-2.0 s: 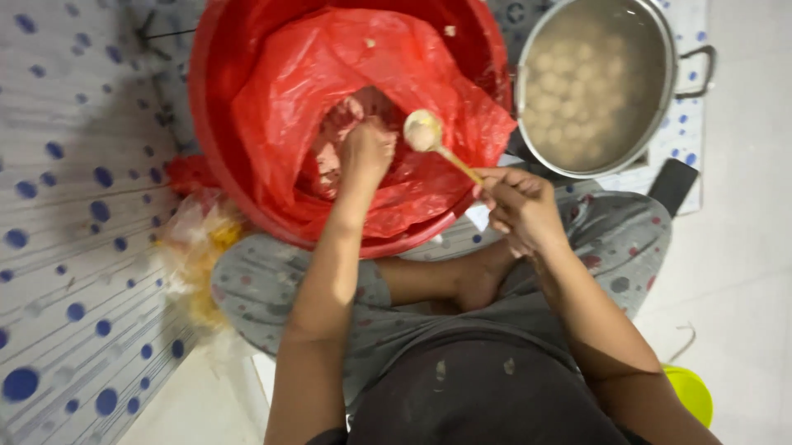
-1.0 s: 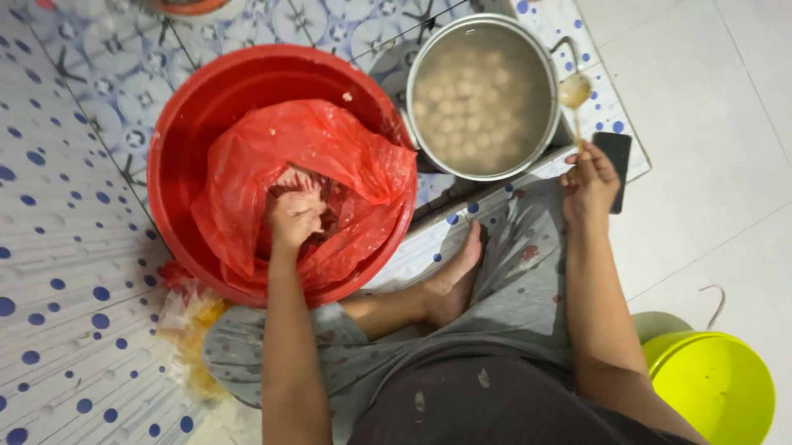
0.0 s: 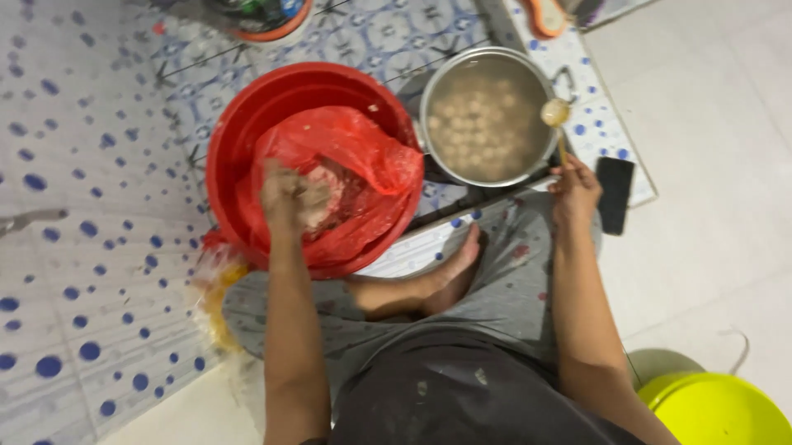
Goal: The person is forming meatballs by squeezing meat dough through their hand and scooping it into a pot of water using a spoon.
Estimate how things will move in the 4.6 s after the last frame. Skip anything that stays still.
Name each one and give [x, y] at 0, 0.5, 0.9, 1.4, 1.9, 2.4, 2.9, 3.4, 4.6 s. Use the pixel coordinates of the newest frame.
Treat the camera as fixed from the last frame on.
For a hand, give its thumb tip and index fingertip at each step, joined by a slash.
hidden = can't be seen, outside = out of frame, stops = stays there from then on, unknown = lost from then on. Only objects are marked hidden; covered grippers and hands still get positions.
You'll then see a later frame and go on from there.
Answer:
gold metal spoon: [558, 130] [548, 130] [475, 116] [423, 125] [359, 145] [310, 174] [432, 145] [557, 101] [535, 108]
pale pink meat dough: [309, 198] [309, 187] [302, 185] [304, 176] [296, 172] [304, 188] [329, 188] [327, 197] [317, 202]
round meatball: hidden hidden hidden hidden hidden [313, 181] [414, 132] hidden hidden
left hand: [303, 179]/[297, 171] [324, 175]/[309, 169] [317, 178]/[305, 177] [322, 172]/[312, 165] [296, 162]/[310, 159] [332, 174]/[331, 181] [351, 204]/[338, 195] [340, 216]/[342, 213] [320, 181]/[300, 194]
right hand: [566, 163]/[568, 156] [559, 161]/[558, 154] [496, 149]/[491, 138] [448, 154]/[442, 145] [394, 171]/[383, 162] [346, 196]/[332, 190] [459, 166]/[452, 178] [566, 132]/[563, 124] [551, 132]/[545, 127]

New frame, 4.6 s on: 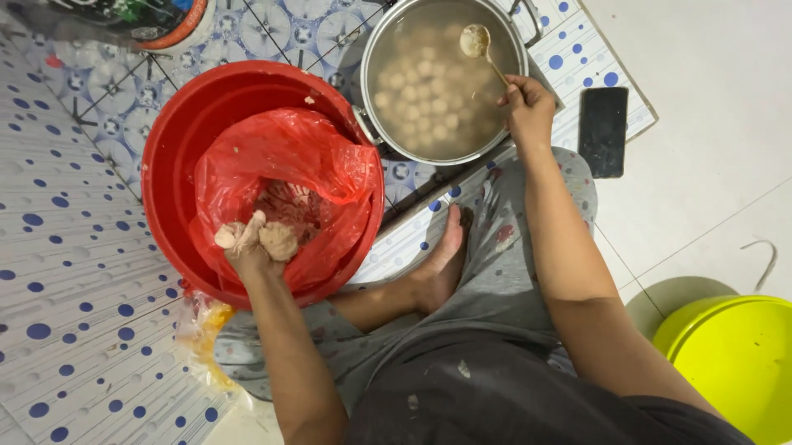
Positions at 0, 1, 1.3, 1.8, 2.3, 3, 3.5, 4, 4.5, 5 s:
gold metal spoon: [488, 59] [485, 59] [485, 63] [327, 132] [240, 188] [291, 213] [459, 73] [518, 29] [411, 139] [326, 202]
pale pink meat dough: [266, 239] [253, 229] [261, 230] [272, 213] [253, 208] [274, 212] [304, 206] [283, 207] [251, 230] [260, 230]
round meatball: hidden hidden hidden hidden hidden [271, 214] [440, 60] hidden hidden hidden
left hand: [262, 214]/[243, 237] [238, 211]/[227, 210] [257, 211]/[242, 227] [281, 194]/[265, 196] [270, 195]/[255, 183] [309, 208]/[300, 201] [337, 204]/[335, 205] [307, 222]/[300, 202] [237, 211]/[232, 221] [247, 203]/[261, 209]
right hand: [512, 85]/[504, 79] [510, 85]/[504, 77] [508, 90]/[502, 82] [372, 153]/[362, 144] [290, 201]/[270, 196] [327, 219]/[319, 216] [484, 94]/[480, 88] [521, 79]/[522, 66] [432, 185]/[425, 162] [359, 239]/[350, 219]

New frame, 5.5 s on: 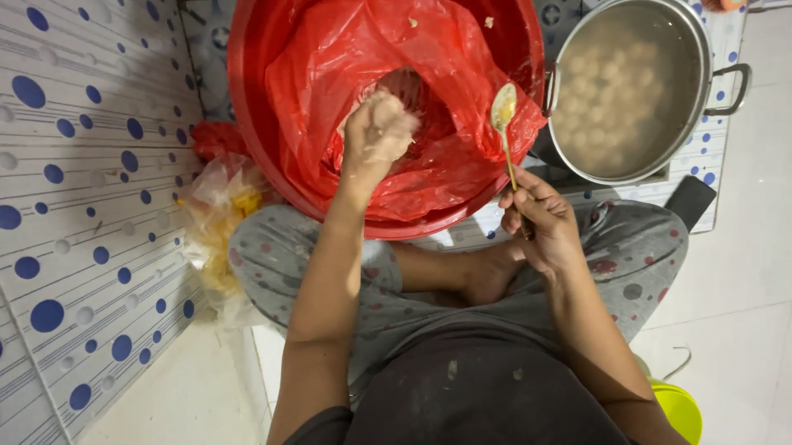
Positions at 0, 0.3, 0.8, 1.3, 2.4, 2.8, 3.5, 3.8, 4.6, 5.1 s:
gold metal spoon: [505, 138] [506, 138] [483, 125] [428, 129] [673, 110] [555, 144] [528, 149] [528, 148] [530, 135] [435, 115]
pale pink meat dough: [387, 124] [388, 126] [385, 122] [379, 127] [386, 121] [381, 120] [350, 119] [365, 116] [388, 119] [381, 135]
left hand: [400, 116]/[396, 123] [413, 119]/[408, 116] [423, 120]/[410, 105] [414, 124]/[408, 125] [405, 151]/[396, 143] [393, 89]/[384, 77] [370, 85]/[354, 84] [376, 103]/[371, 100] [417, 108]/[412, 109] [420, 116]/[411, 117]
right hand: [518, 196]/[512, 168] [519, 194]/[513, 167] [516, 176]/[508, 151] [461, 173]/[447, 155] [668, 156]/[668, 141] [573, 190]/[571, 176] [547, 194]/[540, 175] [547, 195]/[541, 174] [552, 184]/[547, 163] [481, 172]/[463, 151]

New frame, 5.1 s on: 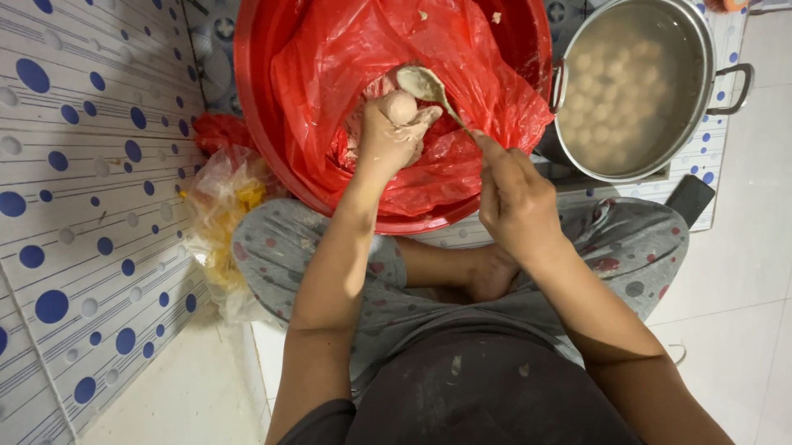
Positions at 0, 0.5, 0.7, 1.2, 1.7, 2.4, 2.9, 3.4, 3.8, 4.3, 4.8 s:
gold metal spoon: [445, 104] [515, 135] [614, 136] [638, 133] [541, 142] [531, 138] [583, 113] [563, 111] [484, 112] [449, 131] [597, 141]
pale pink meat dough: [389, 125] [384, 107] [382, 106] [374, 115] [403, 104] [405, 107] [413, 112] [410, 106] [412, 112] [386, 119] [393, 107]
round meatball: [400, 108] [497, 110] [602, 112] hidden hidden hidden hidden hidden hidden hidden hidden
round meatball: hidden hidden hidden hidden hidden hidden hidden hidden hidden [422, 119] [584, 124]
left hand: [427, 107]/[419, 107] [414, 124]/[408, 116] [409, 121]/[398, 118] [384, 150]/[367, 139] [424, 95]/[417, 80] [438, 99]/[428, 91] [425, 91]/[431, 117] [463, 114]/[433, 109] [437, 115]/[422, 116] [416, 124]/[413, 124] [416, 115]/[409, 121]
right hand: [491, 162]/[474, 140] [543, 178]/[537, 161] [624, 176]/[622, 161] [648, 178]/[646, 161] [566, 184]/[558, 166] [557, 182]/[550, 165] [588, 171]/[579, 153] [577, 167]/[574, 147] [520, 167]/[509, 144] [488, 173]/[475, 159] [612, 179]/[609, 164]

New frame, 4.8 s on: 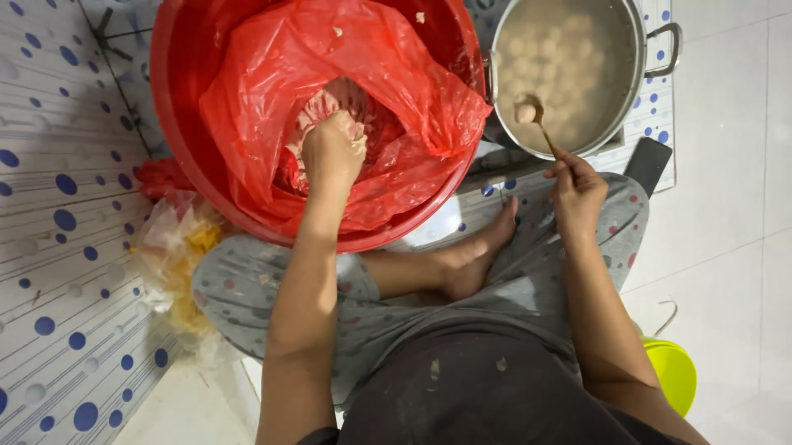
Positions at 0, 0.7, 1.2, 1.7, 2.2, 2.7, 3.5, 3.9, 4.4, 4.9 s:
gold metal spoon: [541, 127] [399, 171] [421, 156] [447, 133] [444, 127] [447, 123] [370, 125] [404, 154] [562, 96] [414, 182]
pale pink meat dough: [334, 126] [345, 130] [321, 123] [327, 128] [301, 123] [332, 138] [343, 150] [327, 136] [334, 127] [365, 148]
round meatball: hidden hidden hidden hidden hidden hidden [334, 129] [379, 138] hidden hidden
left hand: [359, 131]/[353, 137] [393, 135]/[381, 122] [338, 95]/[326, 95] [315, 91]/[337, 119] [329, 122]/[313, 112] [357, 125]/[344, 150] [367, 123]/[364, 129] [364, 141]/[364, 132] [360, 126]/[353, 146] [387, 159]/[398, 148]
right hand: [562, 163]/[556, 149] [434, 195]/[421, 186] [457, 180]/[444, 173] [481, 165]/[471, 156] [481, 161]/[470, 149] [483, 158]/[472, 148] [432, 172]/[409, 152] [448, 181]/[438, 170] [571, 138]/[569, 124] [454, 201]/[440, 193]

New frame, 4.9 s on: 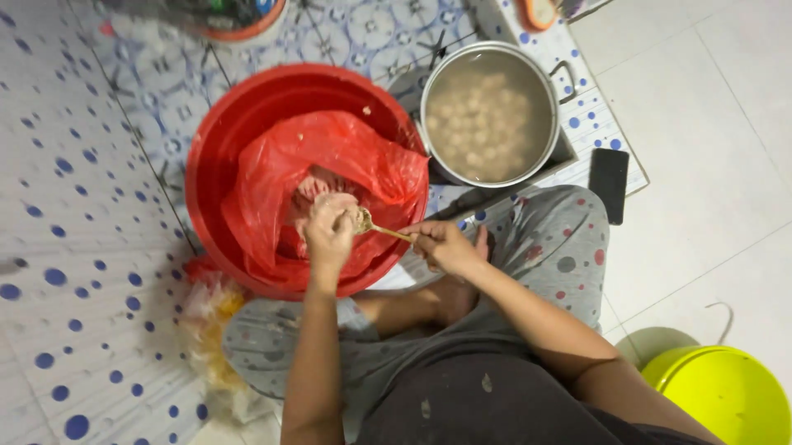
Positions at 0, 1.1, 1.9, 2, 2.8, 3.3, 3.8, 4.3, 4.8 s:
gold metal spoon: [377, 229] [457, 201] [463, 199] [463, 200] [439, 257] [435, 259] [513, 168] [443, 275] [440, 271]
pale pink meat dough: [329, 210] [332, 227] [389, 258] [386, 257] [396, 266] [389, 260] [391, 249] [399, 251] [394, 265]
round meatball: hidden hidden hidden hidden [391, 249] [413, 257] [499, 163] hidden hidden
left hand: [349, 214]/[354, 205] [344, 225]/[338, 225] [416, 245]/[406, 238] [413, 245]/[407, 250] [422, 242]/[419, 242] [406, 251]/[403, 253] [403, 244]/[398, 244] [417, 236]/[401, 233] [409, 252]/[409, 250]
right hand: [414, 237]/[401, 233] [483, 220]/[474, 211] [487, 218]/[479, 208] [488, 218]/[480, 208] [494, 285]/[474, 276] [478, 270]/[464, 267] [536, 186]/[526, 179] [486, 276]/[474, 275] [477, 271]/[463, 269]

